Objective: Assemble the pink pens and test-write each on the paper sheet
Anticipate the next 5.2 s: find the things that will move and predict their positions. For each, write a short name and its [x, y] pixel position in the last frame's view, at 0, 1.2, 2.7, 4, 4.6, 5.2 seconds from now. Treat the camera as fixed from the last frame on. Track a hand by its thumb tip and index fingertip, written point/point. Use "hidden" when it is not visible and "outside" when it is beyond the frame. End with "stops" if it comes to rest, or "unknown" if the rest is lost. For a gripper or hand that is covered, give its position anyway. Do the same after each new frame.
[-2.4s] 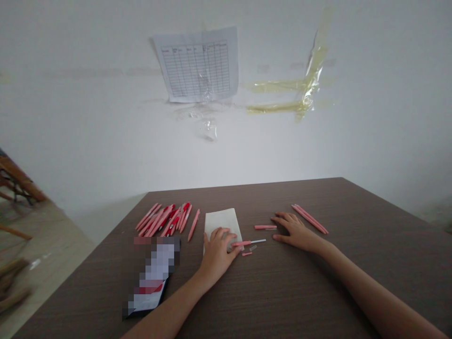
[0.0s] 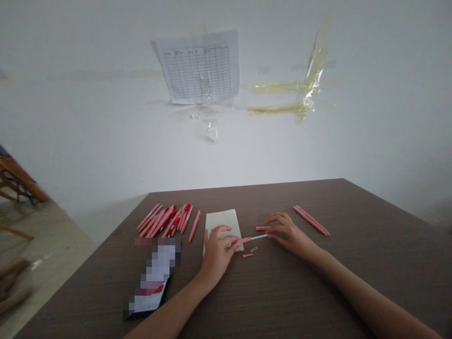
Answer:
white pen refill: [256, 237] [263, 230] [263, 230] [258, 238] [258, 236] [261, 232]
left hand: [237, 242]/[240, 242] [232, 241]/[233, 240] [237, 244]/[235, 246] [241, 250]/[242, 247] [240, 248]/[242, 249] [239, 250]/[241, 252]
right hand: [269, 234]/[262, 232] [278, 223]/[275, 224] [278, 224]/[275, 225] [272, 229]/[269, 231] [274, 228]/[271, 229] [276, 230]/[275, 233]

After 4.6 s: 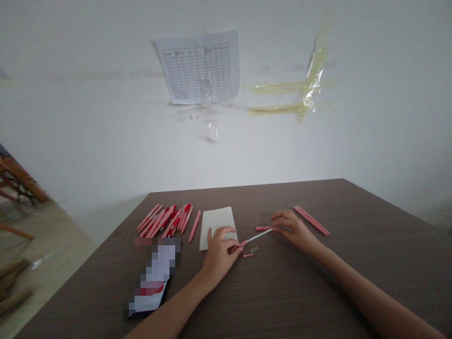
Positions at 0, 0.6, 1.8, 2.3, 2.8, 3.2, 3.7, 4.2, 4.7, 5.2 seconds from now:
small pink pen plunger: [248, 255] [248, 255] [248, 255] [248, 255] [248, 255] [249, 255] [247, 253] [240, 241] [240, 240] [243, 245]
left hand: [240, 248]/[242, 249] [240, 250]/[241, 251] [230, 241]/[231, 230] unknown
right hand: [274, 227]/[271, 229] [276, 230]/[275, 233] [284, 226]/[276, 217] [284, 226]/[276, 217] [284, 224]/[277, 214] [281, 228]/[273, 221] [281, 225]/[273, 220] [264, 248]/[257, 246] [260, 249]/[256, 250] [260, 242]/[257, 244]

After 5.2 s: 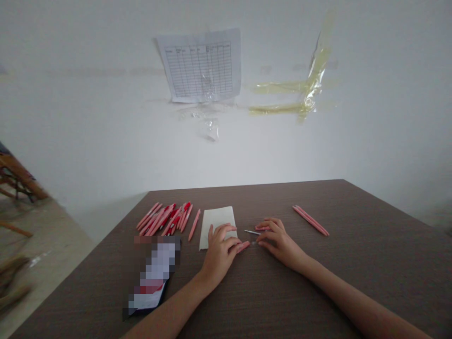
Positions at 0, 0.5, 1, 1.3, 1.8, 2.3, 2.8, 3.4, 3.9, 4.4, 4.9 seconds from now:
right hand: [261, 242]/[258, 244] [260, 244]/[257, 245] [261, 244]/[257, 246] [260, 245]/[257, 246] [259, 245]/[256, 247] [257, 247]/[255, 248] [257, 244]/[255, 248] [256, 244]/[255, 248] [263, 234]/[255, 232] [275, 228]/[271, 226] [273, 227]/[268, 224]

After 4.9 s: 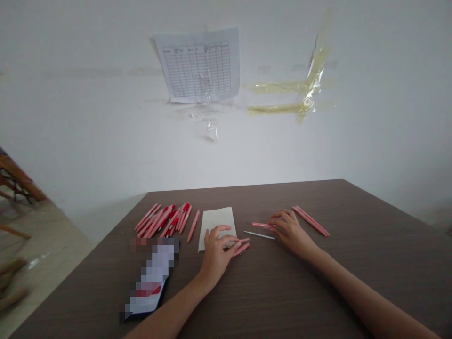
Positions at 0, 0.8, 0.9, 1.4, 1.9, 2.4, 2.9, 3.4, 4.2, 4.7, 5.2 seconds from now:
pink pen rear barrel: [263, 225] [258, 234] [256, 235] [254, 240] [254, 238] [263, 221] [264, 221] [267, 225] stops
left hand: [237, 242]/[239, 243] [237, 242]/[239, 243] [238, 242]/[239, 243] [241, 244]/[241, 244] [243, 246]/[242, 245] [244, 246]/[240, 246] [241, 246]/[240, 247] [245, 247]/[241, 248] [244, 246]/[242, 247] [242, 254]/[246, 254] [242, 254]/[244, 255]
right hand: [272, 228]/[267, 225] [269, 234]/[261, 233] [268, 235]/[261, 233] [266, 239]/[259, 236] [265, 238]/[258, 236] [271, 225]/[266, 224] [272, 225]/[269, 223] [275, 227]/[272, 225] [274, 228]/[272, 226] [272, 229]/[268, 227] [272, 230]/[267, 228]

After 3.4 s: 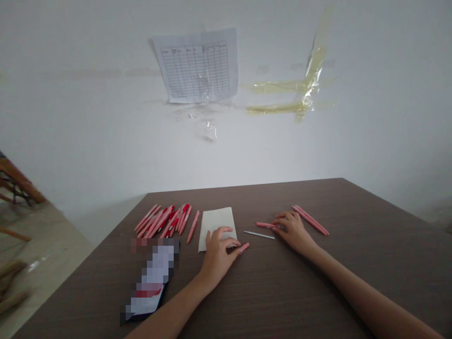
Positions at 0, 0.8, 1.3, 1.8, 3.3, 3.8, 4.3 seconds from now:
white pen refill: [259, 234] [259, 234] [259, 234] [259, 234] [253, 237] [251, 240] [251, 240]
left hand: [244, 247]/[241, 248] [244, 246]/[241, 248] [242, 254]/[245, 254] [241, 254]/[244, 255] [232, 241]/[235, 242] [234, 242]/[236, 244] [238, 242]/[238, 244]
right hand: [274, 227]/[271, 225] [274, 228]/[271, 226] [271, 229]/[267, 226] [271, 229]/[267, 227] [268, 233]/[265, 235] [268, 235]/[266, 238] [266, 237]/[264, 240]

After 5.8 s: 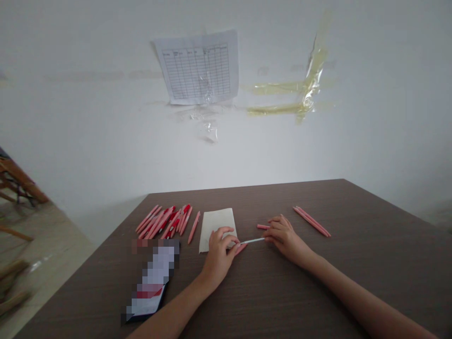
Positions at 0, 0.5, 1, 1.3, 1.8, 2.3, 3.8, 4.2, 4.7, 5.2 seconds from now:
pink pen front barrel: [240, 249] [241, 249] [240, 246] [235, 242] [234, 239] [238, 243] [240, 245] [238, 242] stops
white pen refill: [252, 241] [258, 231] [257, 230] [257, 231] [256, 234] [253, 238] [253, 242] [251, 240] [249, 237] [247, 237]
right hand: [267, 237]/[263, 239] [271, 231]/[266, 231] [271, 231]/[266, 231] [270, 231]/[266, 231] [270, 232]/[265, 233] [266, 237]/[261, 237] [262, 240]/[261, 243] [265, 238]/[260, 233] [274, 231]/[271, 228] [273, 230]/[270, 229]

